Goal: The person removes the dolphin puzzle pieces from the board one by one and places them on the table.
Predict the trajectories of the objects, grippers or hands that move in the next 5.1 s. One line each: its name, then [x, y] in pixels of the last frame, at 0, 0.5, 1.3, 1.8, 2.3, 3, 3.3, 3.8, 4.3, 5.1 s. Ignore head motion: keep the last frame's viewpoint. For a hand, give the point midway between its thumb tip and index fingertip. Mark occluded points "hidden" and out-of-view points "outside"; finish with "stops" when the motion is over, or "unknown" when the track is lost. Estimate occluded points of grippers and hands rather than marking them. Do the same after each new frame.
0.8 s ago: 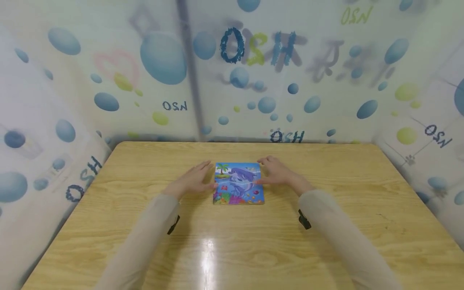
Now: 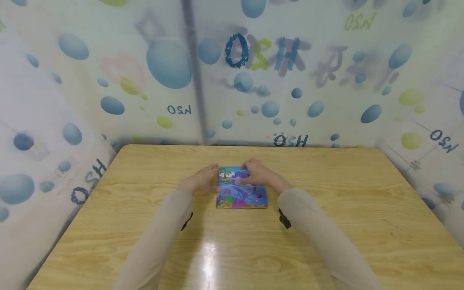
palm tree puzzle piece: [227, 175] [227, 175] [226, 174] [226, 174] [226, 173] [227, 174] [232, 172] [249, 173] [264, 174] [276, 174]
right hand: [235, 176] [225, 176] [224, 178] [223, 177] [222, 175] [227, 169] [232, 168] [246, 168] [261, 169] [273, 169]

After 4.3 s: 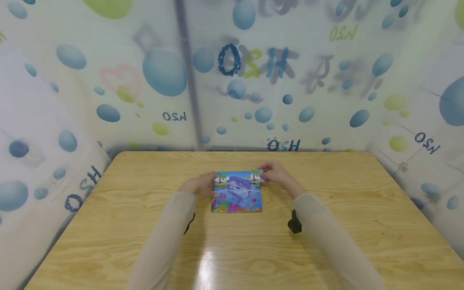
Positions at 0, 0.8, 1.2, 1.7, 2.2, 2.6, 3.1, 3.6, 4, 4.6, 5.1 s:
palm tree puzzle piece: [257, 176] [269, 177] stops
right hand: [255, 172] [267, 173] [267, 174] [267, 173] [266, 170] [257, 170] [242, 171] [234, 176] stops

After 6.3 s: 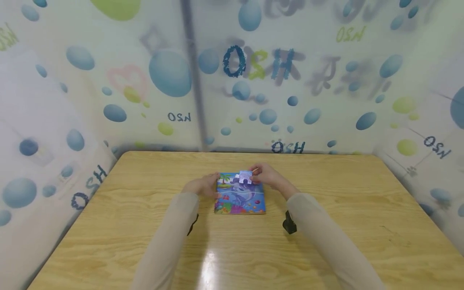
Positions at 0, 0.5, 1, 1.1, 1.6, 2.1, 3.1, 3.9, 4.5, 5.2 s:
dolphin head puzzle piece: [246, 176] [253, 176] [264, 175] [267, 175] [277, 175] [289, 176] [291, 180] stops
right hand: [246, 175] [254, 175] [264, 175] [266, 175] [276, 173] [289, 174] [292, 176] [286, 171] [265, 170] [249, 179]

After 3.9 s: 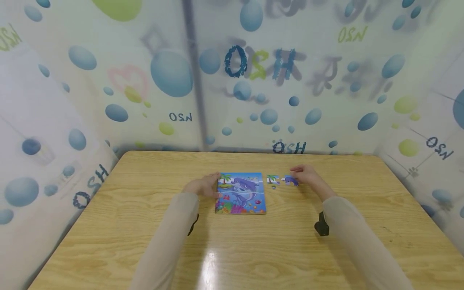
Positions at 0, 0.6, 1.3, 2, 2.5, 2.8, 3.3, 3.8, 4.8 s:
blue sky and dolphin back corner puzzle piece: [254, 180] [254, 180] [254, 180] [253, 180] [252, 178] [252, 178] [256, 176] [268, 175] [293, 175]
right hand: [287, 172] [266, 170] [249, 179] [250, 181] [250, 177] [250, 175] [256, 174] [268, 172] [294, 174]

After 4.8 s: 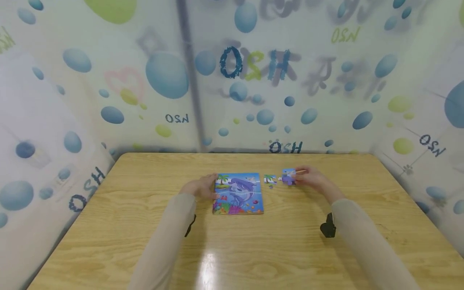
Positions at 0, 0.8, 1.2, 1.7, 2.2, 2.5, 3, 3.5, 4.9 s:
blue sky and dolphin back corner puzzle piece: [289, 175] [307, 178] stops
right hand: [290, 173] [309, 176] [311, 178] [312, 178] [310, 175] [299, 172] [279, 170] [260, 173] [224, 187]

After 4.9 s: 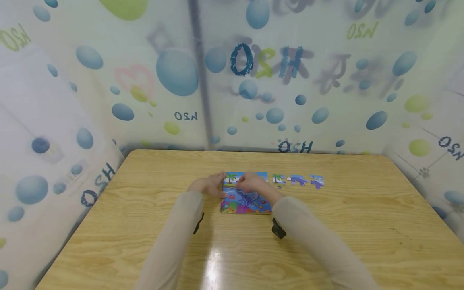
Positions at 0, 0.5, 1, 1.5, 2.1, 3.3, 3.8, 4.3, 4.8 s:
blue water edge puzzle piece: [231, 191] [231, 191] [231, 190] [232, 189] [235, 188] [263, 187] [276, 188] [282, 196] [283, 196]
right hand: [232, 186] [233, 187] [232, 187] [232, 186] [234, 183] [262, 182] [276, 184] [282, 191] [284, 192]

